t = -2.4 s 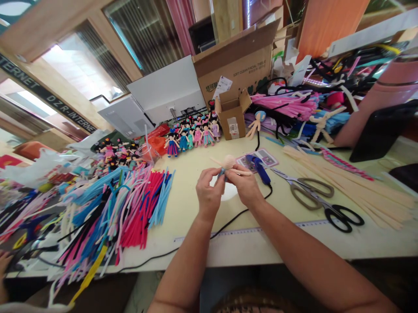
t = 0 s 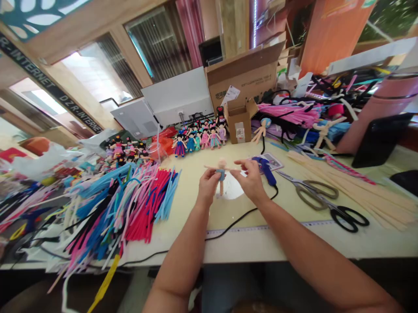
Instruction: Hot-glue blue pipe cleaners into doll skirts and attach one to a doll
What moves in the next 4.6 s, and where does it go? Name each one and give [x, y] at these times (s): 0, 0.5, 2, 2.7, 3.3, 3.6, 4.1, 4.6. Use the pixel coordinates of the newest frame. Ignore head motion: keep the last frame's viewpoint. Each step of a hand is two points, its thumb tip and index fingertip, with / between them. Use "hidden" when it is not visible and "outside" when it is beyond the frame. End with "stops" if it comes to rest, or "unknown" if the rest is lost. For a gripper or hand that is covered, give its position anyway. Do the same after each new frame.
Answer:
left hand: [222, 172]/[220, 171] [220, 173]/[219, 171] [226, 176]/[224, 176] [226, 175]/[227, 175] [226, 175]/[227, 175] [225, 176]/[225, 174] stops
right hand: [233, 170]/[235, 165] [220, 170]/[219, 169] [225, 175]/[228, 175] stops

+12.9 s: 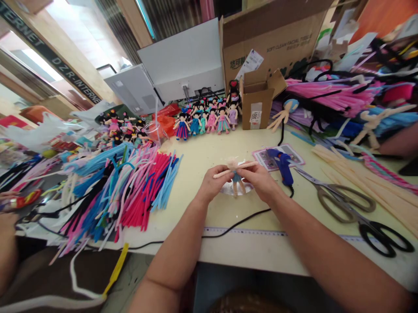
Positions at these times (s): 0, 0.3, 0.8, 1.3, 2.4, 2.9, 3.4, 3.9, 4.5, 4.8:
beige pipe-cleaner doll with light blue top: [236, 175] [236, 174] [234, 174] [234, 176] [233, 171] [229, 168] [231, 167] [231, 168] stops
left hand: [236, 175]/[233, 175] [235, 172]/[233, 175] [235, 173]/[232, 173] [236, 174]/[232, 172] [235, 173]/[231, 171] [228, 169]/[229, 167] [228, 168]/[230, 167] [234, 172]/[231, 167] [236, 175]/[234, 170] [237, 176]/[235, 168]

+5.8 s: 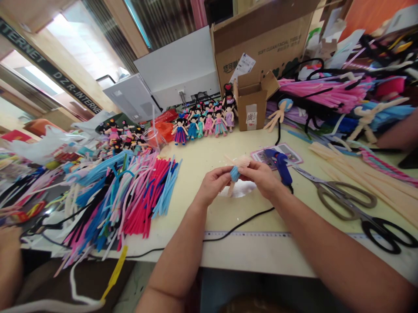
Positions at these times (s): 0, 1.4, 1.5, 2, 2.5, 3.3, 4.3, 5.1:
beige pipe-cleaner doll with light blue top: [234, 173] [228, 178] [228, 176] [226, 171] [221, 168] [214, 164] [219, 164] [220, 164]
scissors with gray-brown handles: [331, 192] [331, 192] [331, 192] [328, 191] [359, 193] [249, 191] [244, 181] [245, 183]
left hand: [233, 174]/[235, 168] [229, 179]/[224, 174] [225, 175]/[221, 172] [220, 175]/[215, 161] [215, 174]/[212, 166] [213, 169]/[208, 164] [223, 170]/[215, 166] [224, 170]/[217, 166]
right hand: [236, 171]/[237, 169] [235, 183]/[234, 179] [267, 181]/[261, 176] [338, 198]/[328, 185] [358, 195]/[351, 179] [239, 200]/[238, 175] [238, 192]/[237, 175] [235, 188]/[241, 185]

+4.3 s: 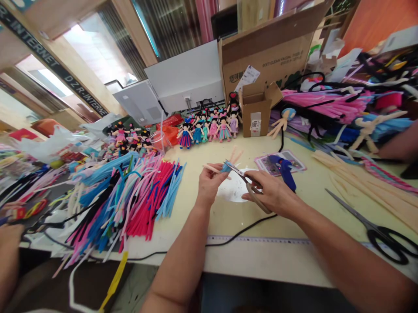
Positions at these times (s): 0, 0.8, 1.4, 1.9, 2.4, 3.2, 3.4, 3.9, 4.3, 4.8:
scissors with gray-brown handles: [250, 185] [253, 186] [255, 188] [256, 186] [258, 186] [256, 188] [255, 189] [255, 189] [259, 184] [269, 180]
left hand: [229, 173]/[222, 170] [230, 173]/[223, 170] [230, 173]/[223, 171] [230, 174]/[223, 171] [226, 173]/[219, 169] [223, 174]/[225, 174] [222, 174]/[226, 174] [223, 174]/[226, 173] [219, 173]/[225, 170] [221, 168]/[222, 164]
right hand: [244, 196]/[243, 179] [241, 192]/[247, 189] [243, 192]/[248, 190] [243, 191]/[247, 187] [244, 189]/[242, 184] [243, 191]/[241, 188] [243, 192]/[243, 189] [242, 191]/[244, 191] [245, 188]/[242, 184] [248, 188]/[243, 184]

